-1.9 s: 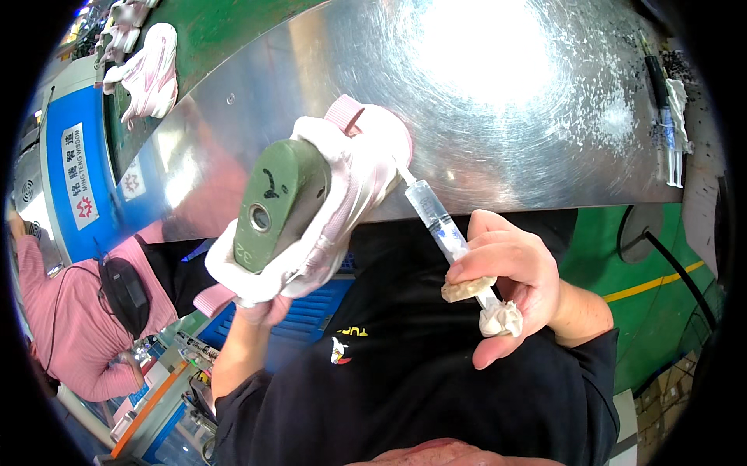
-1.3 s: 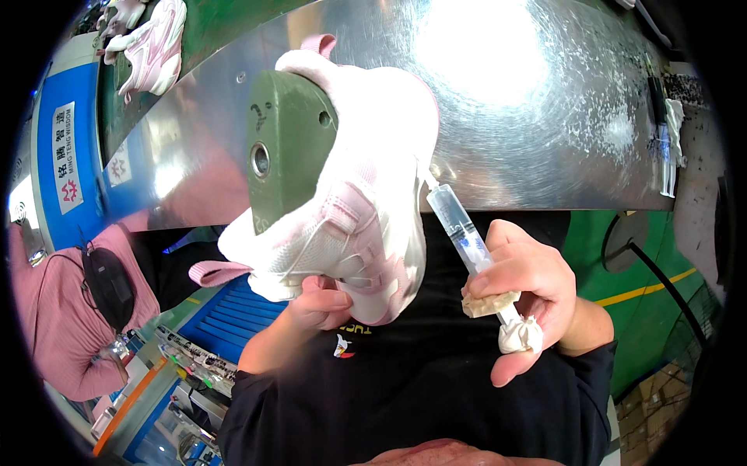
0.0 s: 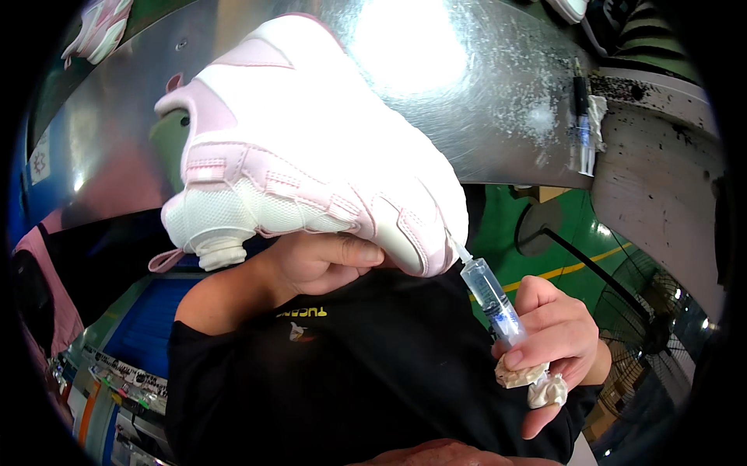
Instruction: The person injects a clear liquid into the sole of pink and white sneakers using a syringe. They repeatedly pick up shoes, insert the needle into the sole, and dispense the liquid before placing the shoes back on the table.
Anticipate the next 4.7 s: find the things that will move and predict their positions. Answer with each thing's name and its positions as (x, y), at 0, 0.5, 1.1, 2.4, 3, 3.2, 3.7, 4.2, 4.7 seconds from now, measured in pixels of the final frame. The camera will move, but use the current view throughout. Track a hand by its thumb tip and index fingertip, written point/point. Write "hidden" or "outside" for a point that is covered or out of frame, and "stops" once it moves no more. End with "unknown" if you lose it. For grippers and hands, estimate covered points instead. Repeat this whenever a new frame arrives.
clear syringe with padded plunger: (500, 315) (516, 298) (518, 294) (509, 284) (526, 171) (524, 171) (566, 168) (560, 166) (556, 183)
pink and white sneaker: (315, 157) (348, 145) (358, 121) (349, 90) outside outside outside stops
left hand: (370, 256)/(409, 213) (428, 206)/(460, 178) (440, 193)/(469, 173) (459, 160)/(489, 148) (249, 76)/(264, 43) outside (355, 14)/outside (339, 12)/outside (335, 3)/outside
right hand: (520, 443)/(504, 363) (485, 416)/(503, 342) (467, 396)/(495, 338) (448, 352)/(481, 321) (522, 256)/(510, 185) (522, 212)/(513, 193) (563, 198)/(566, 188) (562, 203)/(562, 192) (554, 214)/(553, 202)

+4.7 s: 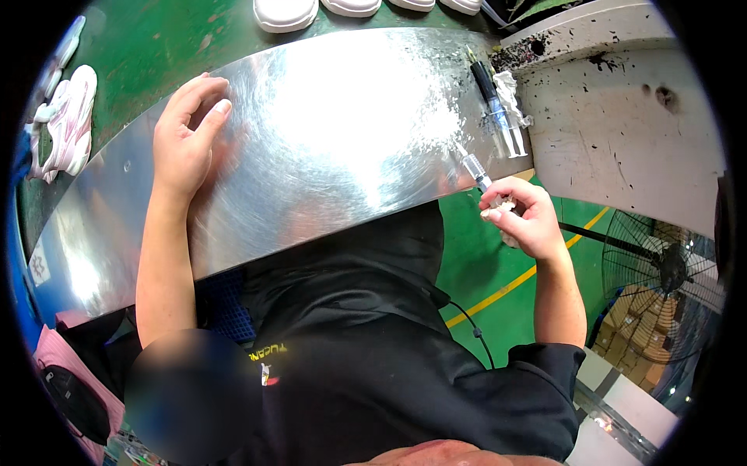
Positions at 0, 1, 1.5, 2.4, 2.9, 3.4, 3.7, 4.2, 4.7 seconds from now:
clear syringe with padded plunger: (483, 182) (471, 169) (474, 132) (492, 181) (413, 237) (362, 232) (359, 220) (341, 158) (347, 156)
left hand: (219, 104)/(221, 89) (207, 96)/(218, 93) (203, 98)/(214, 93) (202, 98)/(210, 88) (294, 202)/(320, 151) (296, 230)/(310, 180) (301, 196)/(309, 174) (302, 109)/(303, 117) (267, 106)/(277, 116)
right hand: (492, 214)/(487, 202) (476, 206)/(474, 191) (496, 164)/(487, 155) (506, 223)/(499, 208) (451, 295)/(429, 270) (370, 265)/(352, 265) (373, 247)/(356, 241) (363, 202)/(353, 192) (359, 198)/(345, 189)

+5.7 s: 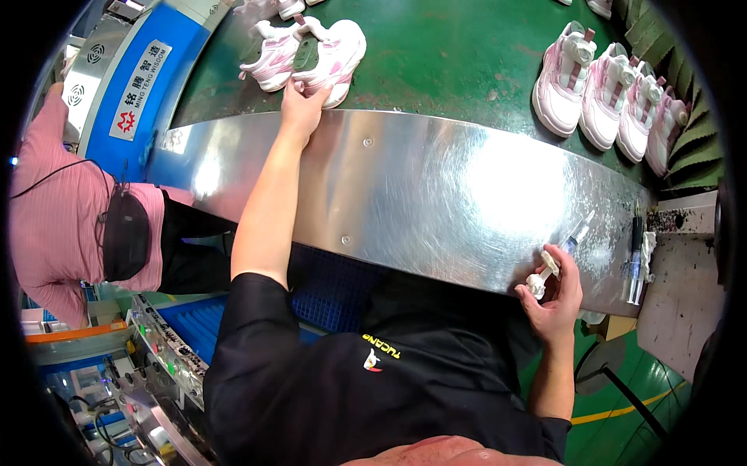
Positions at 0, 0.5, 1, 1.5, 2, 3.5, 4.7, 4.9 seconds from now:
clear syringe with padded plunger: (565, 249) (563, 247) (578, 296) (580, 303) (586, 260) (556, 247) (529, 303) (531, 306)
pink and white sneaker: (329, 61) (352, 100) (387, 170) (457, 195) (450, 206) (441, 206) (439, 217) (437, 219)
left hand: (330, 84)/(313, 68) (329, 124)/(317, 99) (355, 120)/(358, 106) (450, 126)/(455, 97) (442, 189)/(454, 114) (430, 192)/(444, 114) (400, 128)/(436, 116) (398, 121)/(435, 112)
right hand: (518, 287)/(551, 248) (518, 285)/(555, 249) (542, 336)/(574, 295) (558, 376)/(579, 308) (659, 391)/(616, 274) (642, 368)/(584, 261) (572, 400)/(541, 319) (570, 401)/(541, 322)

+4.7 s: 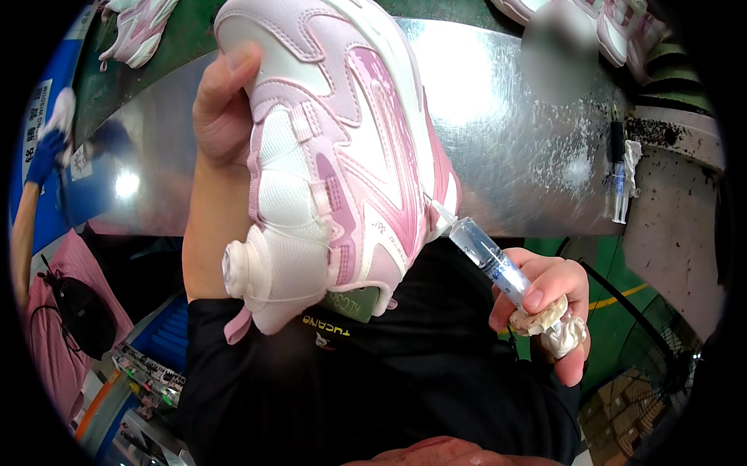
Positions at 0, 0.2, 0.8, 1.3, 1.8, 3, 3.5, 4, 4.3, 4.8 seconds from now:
clear syringe with padded plunger: (500, 270) (503, 273) (496, 284) (497, 275) (484, 275) (441, 243) (439, 250) (453, 299) (496, 339) (531, 355)
pink and white sneaker: (336, 163) (337, 164) hidden hidden hidden (283, 193) (311, 203) (321, 207) (338, 206) (371, 204)
right hand: (569, 396)/(522, 303) (566, 395)/(522, 303) (558, 396)/(516, 313) (559, 391)/(519, 308) (529, 390)/(502, 312) (463, 354)/(448, 276) (453, 368)/(443, 288) (487, 414)/(463, 335) (525, 458)/(500, 378) outside/(524, 402)

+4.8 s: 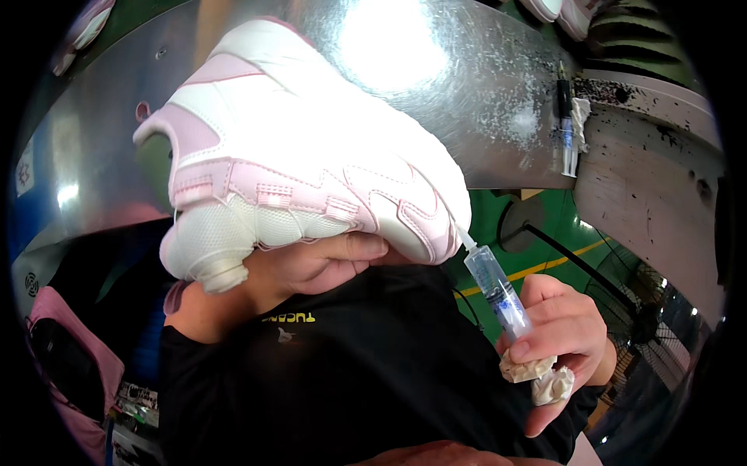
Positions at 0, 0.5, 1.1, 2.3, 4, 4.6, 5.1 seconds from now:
clear syringe with padded plunger: (504, 303) (515, 305) (487, 287) (517, 129) (501, 133) (524, 190) (598, 167)
pink and white sneaker: (309, 157) (330, 150) (338, 100) (229, 111) outside stops
pink and white sneaker: (91, 23) (91, 23) (91, 23) (91, 23) (219, 48) (268, 59) (282, 72)
left hand: (380, 244)/(417, 213) (413, 214)/(445, 181) (438, 171)/(475, 159) (192, 228)/(212, 161) (203, 156)/(133, 62) outside (244, 50)/outside
right hand: (520, 436)/(509, 353) (496, 426)/(508, 351) (430, 364)/(460, 321) (459, 195)/(501, 139) (454, 199)/(494, 148) (506, 264)/(517, 193) (671, 334)/(657, 214)

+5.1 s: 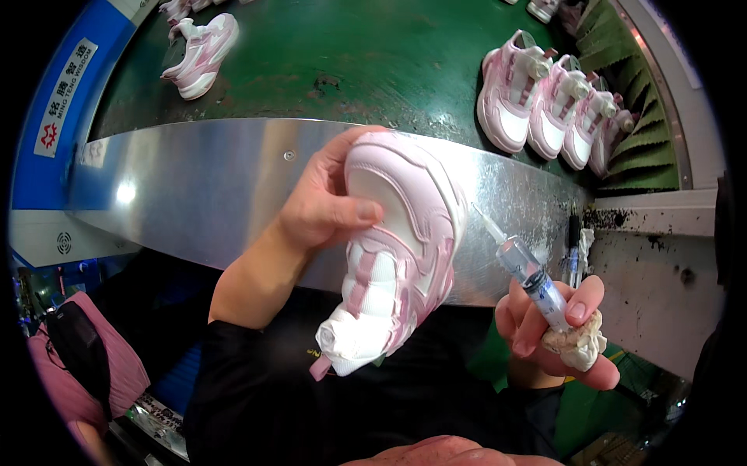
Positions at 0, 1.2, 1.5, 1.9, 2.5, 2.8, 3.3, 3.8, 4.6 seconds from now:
clear syringe with padded plunger: (544, 294) (511, 273) (505, 282) (490, 291) (473, 323) (470, 327) (468, 336) (468, 334) (459, 335)
pink and white sneaker: (397, 242) (392, 244) (393, 241) (390, 233) (373, 236) hidden hidden hidden hidden
left hand: (375, 218)/(390, 130) (370, 228)/(387, 133) (368, 211)/(378, 123) (359, 183)/(380, 128) (342, 143)/(375, 130) unknown
right hand: (613, 386)/(572, 314) (594, 378)/(542, 297) (570, 390)/(526, 311) (544, 395)/(505, 316) (524, 407)/(487, 345) (514, 410)/(483, 350) (518, 412)/(484, 356) (519, 408)/(483, 353) (488, 413)/(469, 357)

